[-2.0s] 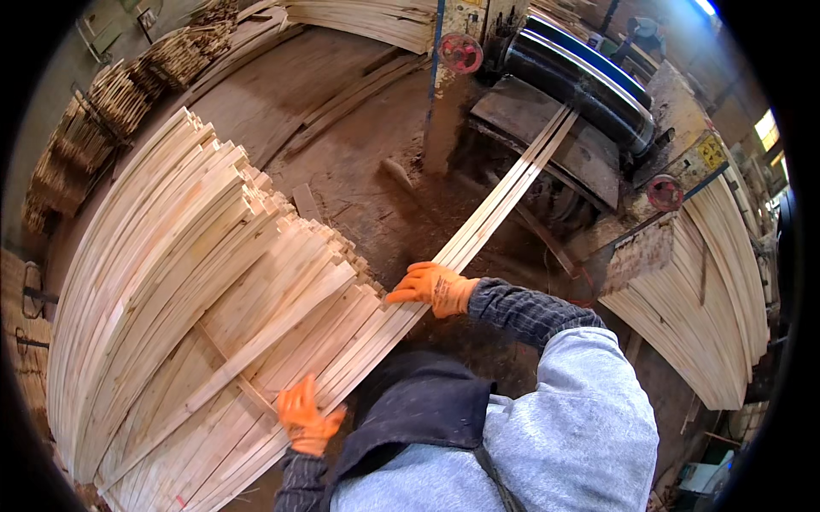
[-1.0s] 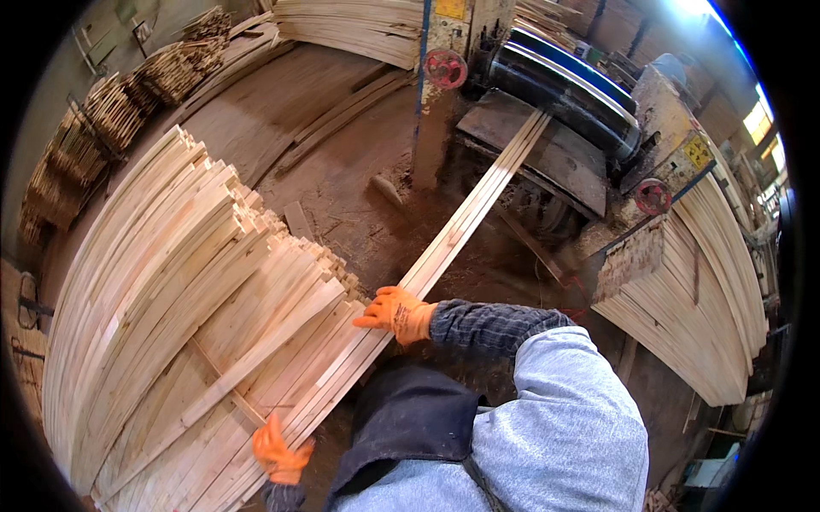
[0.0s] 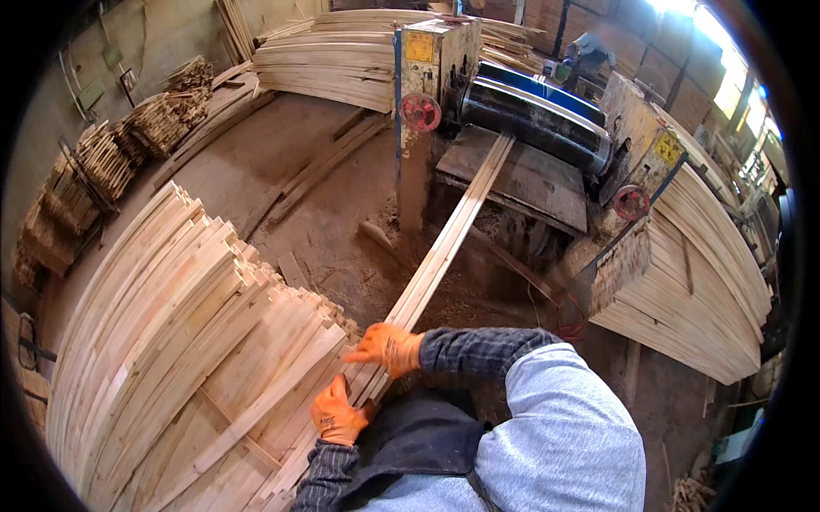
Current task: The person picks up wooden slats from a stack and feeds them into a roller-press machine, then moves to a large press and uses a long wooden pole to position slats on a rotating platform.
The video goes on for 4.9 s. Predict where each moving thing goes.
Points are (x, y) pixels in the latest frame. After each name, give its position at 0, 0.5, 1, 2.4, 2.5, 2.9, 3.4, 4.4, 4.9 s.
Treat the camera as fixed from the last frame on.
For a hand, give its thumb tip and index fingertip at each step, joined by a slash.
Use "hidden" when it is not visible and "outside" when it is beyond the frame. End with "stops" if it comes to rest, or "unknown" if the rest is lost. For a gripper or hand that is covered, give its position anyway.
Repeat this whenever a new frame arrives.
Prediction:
bundle of pale wooden slats: (406, 311) (402, 304) (448, 238) hidden hidden hidden hidden hidden hidden
bundle of pale wooden slats: hidden hidden hidden (183, 431) (173, 440) (179, 463) (191, 501) (232, 462) (330, 418)
left hand: (369, 403)/(344, 385) (313, 441)/(284, 428) (265, 479)/(245, 478) (160, 427)/(178, 454) (158, 438)/(175, 455) (165, 463)/(172, 454) (233, 456)/(236, 444) (202, 497)/(173, 470) outside/(226, 496)
right hand: (392, 367)/(346, 357) (379, 356)/(353, 353) (419, 298)/(393, 285) (254, 379)/(230, 354) (241, 385)/(220, 362) (259, 418)/(237, 392) (199, 502)/(187, 474) (395, 334)/(347, 321) (442, 324)/(403, 315)

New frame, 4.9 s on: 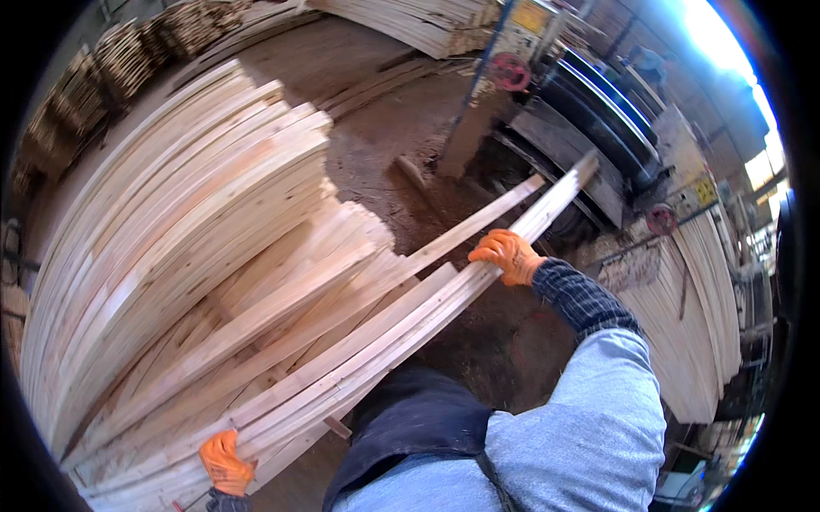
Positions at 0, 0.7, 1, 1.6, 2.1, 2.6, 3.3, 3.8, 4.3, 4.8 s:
bundle of pale wooden slats: (382, 351) (540, 294) (547, 287) (494, 327) (428, 363) (411, 419) (461, 334) (540, 308) (540, 308) hidden
bundle of pale wooden slats: (301, 330) (301, 330) (301, 330) (301, 330) (301, 330) (230, 357) (257, 343) (259, 342) (234, 351) (214, 408)
left hand: (254, 461)/(234, 435) (424, 370)/(405, 330) (363, 430)/(333, 405) (397, 403)/(367, 377) (358, 436)/(326, 411) (428, 370)/(396, 333) (441, 324)/(432, 294) (304, 332)/(261, 349) (230, 350)/(235, 360) (183, 434)/(182, 439)
right hand: (502, 274)/(472, 256) (470, 305)/(434, 293) (502, 267)/(474, 259) (487, 293)/(453, 282) (527, 238)/(505, 220) (429, 255)/(406, 232) (427, 252)/(410, 235) (422, 255)/(408, 239) (440, 245)/(425, 227) (324, 375)/(299, 352)

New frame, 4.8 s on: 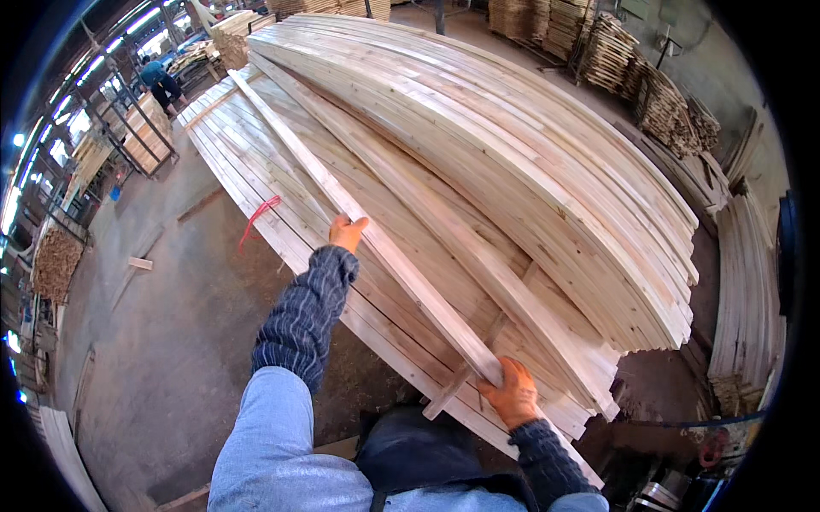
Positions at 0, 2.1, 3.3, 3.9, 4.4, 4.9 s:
bundle of pale wooden slats: (391, 256) (397, 260) (479, 366) (564, 479) (568, 495) (584, 504)
left hand: (368, 225)/(358, 221) (417, 281)/(405, 282) (350, 244)/(378, 217) (422, 352)/(441, 338) (476, 435)/(504, 414) (441, 395)/(464, 371)
right hand: (481, 385)/(500, 359) (508, 388)/(513, 378) (559, 502)/(576, 462) outside/(605, 489) (533, 473)/(550, 444) (562, 484)/(580, 462)

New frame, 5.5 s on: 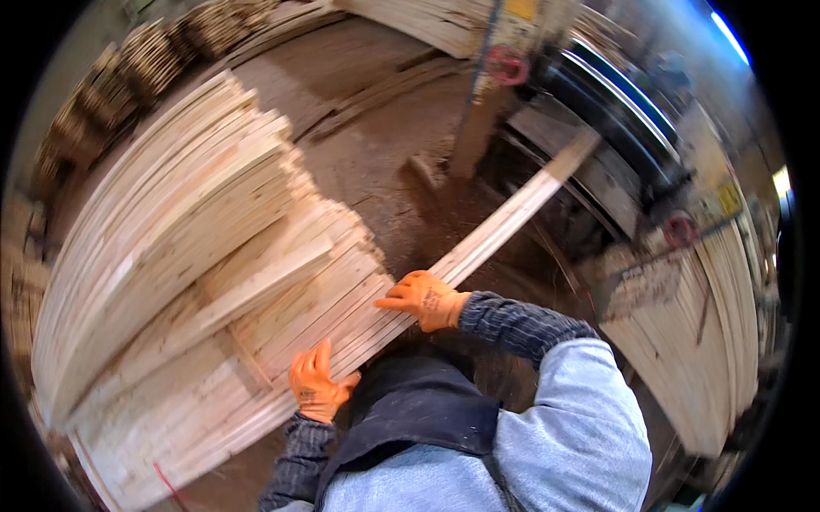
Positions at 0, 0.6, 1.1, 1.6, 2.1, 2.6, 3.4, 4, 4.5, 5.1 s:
bundle of pale wooden slats: (397, 317) (295, 365) (290, 374) (342, 287) (342, 287) (342, 287) hidden hidden hidden hidden
bundle of pale wooden slats: (211, 317) (211, 317) (204, 317) (195, 343) (208, 387) (218, 404) (348, 357) (394, 302) (405, 305) (388, 307)
left hand: (353, 380)/(323, 347) (300, 406)/(274, 383) (348, 381)/(320, 344) (229, 363)/(220, 354) (184, 395)/(196, 388) (277, 414)/(281, 401) (203, 420)/(188, 398) (308, 382)/(292, 349) (326, 397)/(295, 365) (353, 367)/(323, 340)
right hand: (421, 316)/(378, 300) (412, 290)/(386, 275) (270, 298)/(250, 271) (278, 309)/(281, 276) (287, 365)/(287, 347) (223, 422)/(223, 404) (452, 321)/(422, 295) (442, 294)/(407, 264) (471, 277)/(438, 259) (376, 343)/(339, 329)

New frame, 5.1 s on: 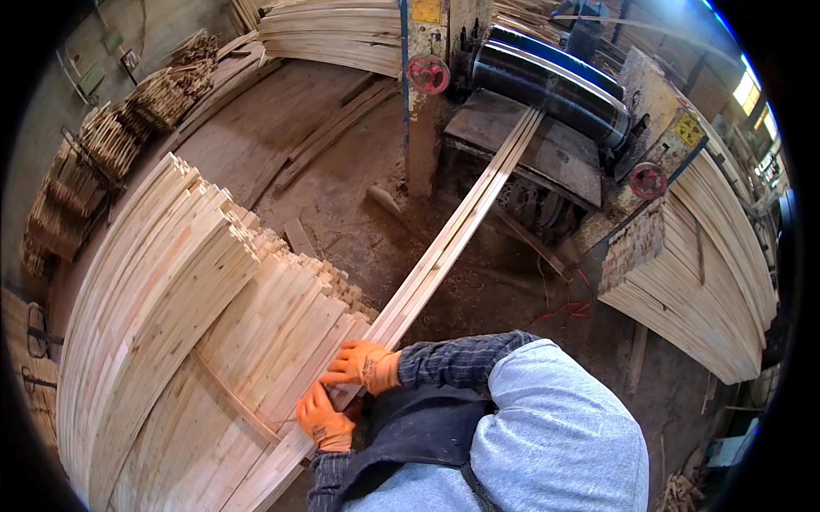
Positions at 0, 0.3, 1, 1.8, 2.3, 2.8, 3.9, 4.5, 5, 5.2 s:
bundle of pale wooden slats: (378, 339) (383, 342) (400, 312) (432, 241) (457, 194) (470, 154) hidden hidden hidden hidden
bundle of pale wooden slats: hidden hidden hidden hidden hidden hidden hidden (146, 343) (146, 372) (153, 385)
tall stack of pale wooden slats: hidden hidden hidden hidden hidden hidden hidden (205, 333) (203, 356) (213, 368)
left hand: (349, 406)/(314, 386) (323, 453)/(288, 437) (327, 435)/(297, 423) (409, 307)/(374, 290) (446, 243)/(418, 220) (470, 177)/(449, 161) (225, 363)/(218, 365) (183, 371)/(190, 353) (195, 383)/(200, 366) (195, 394)/(201, 388)
right hand: (364, 379)/(325, 374) (398, 350)/(357, 342) (459, 231)/(442, 223) (462, 224)/(442, 192) (485, 165)/(468, 150) (504, 180)/(504, 148) (424, 245)/(428, 219) (187, 309)/(148, 289) (196, 327)/(157, 315) (201, 345)/(167, 325)

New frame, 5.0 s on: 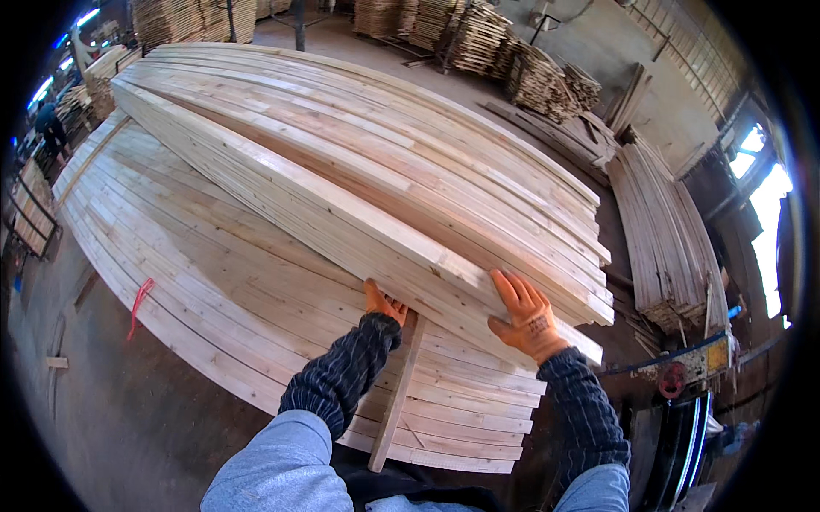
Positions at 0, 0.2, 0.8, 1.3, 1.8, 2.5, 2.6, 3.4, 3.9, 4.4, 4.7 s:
bundle of pale wooden slats: (372, 220) (365, 241) (318, 258) (277, 324) (336, 365) (497, 462) (507, 464) (504, 455) (499, 463) (475, 456) (480, 457)
tall stack of pale wooden slats: (372, 253) (365, 272) (359, 245) stops
left hand: (368, 279)/(387, 279) (362, 289)/(373, 296) (293, 233)/(304, 233) (408, 412)/(402, 397) (314, 379)/(329, 345) (378, 438)/(398, 412) (406, 453)/(426, 427) (391, 447)/(388, 401) (455, 472)/(467, 441) (357, 448)/(377, 413) (430, 466)/(446, 430)
right hand: (495, 321)/(497, 271) (486, 339)/(488, 285) (466, 384)/(464, 327) (297, 359)/(300, 340) (470, 456)/(477, 420) (553, 486)/(572, 458) (546, 483)/(562, 454) (551, 467)/(561, 442) (481, 469)/(480, 439) (533, 471)/(532, 446) (503, 392)/(510, 357)

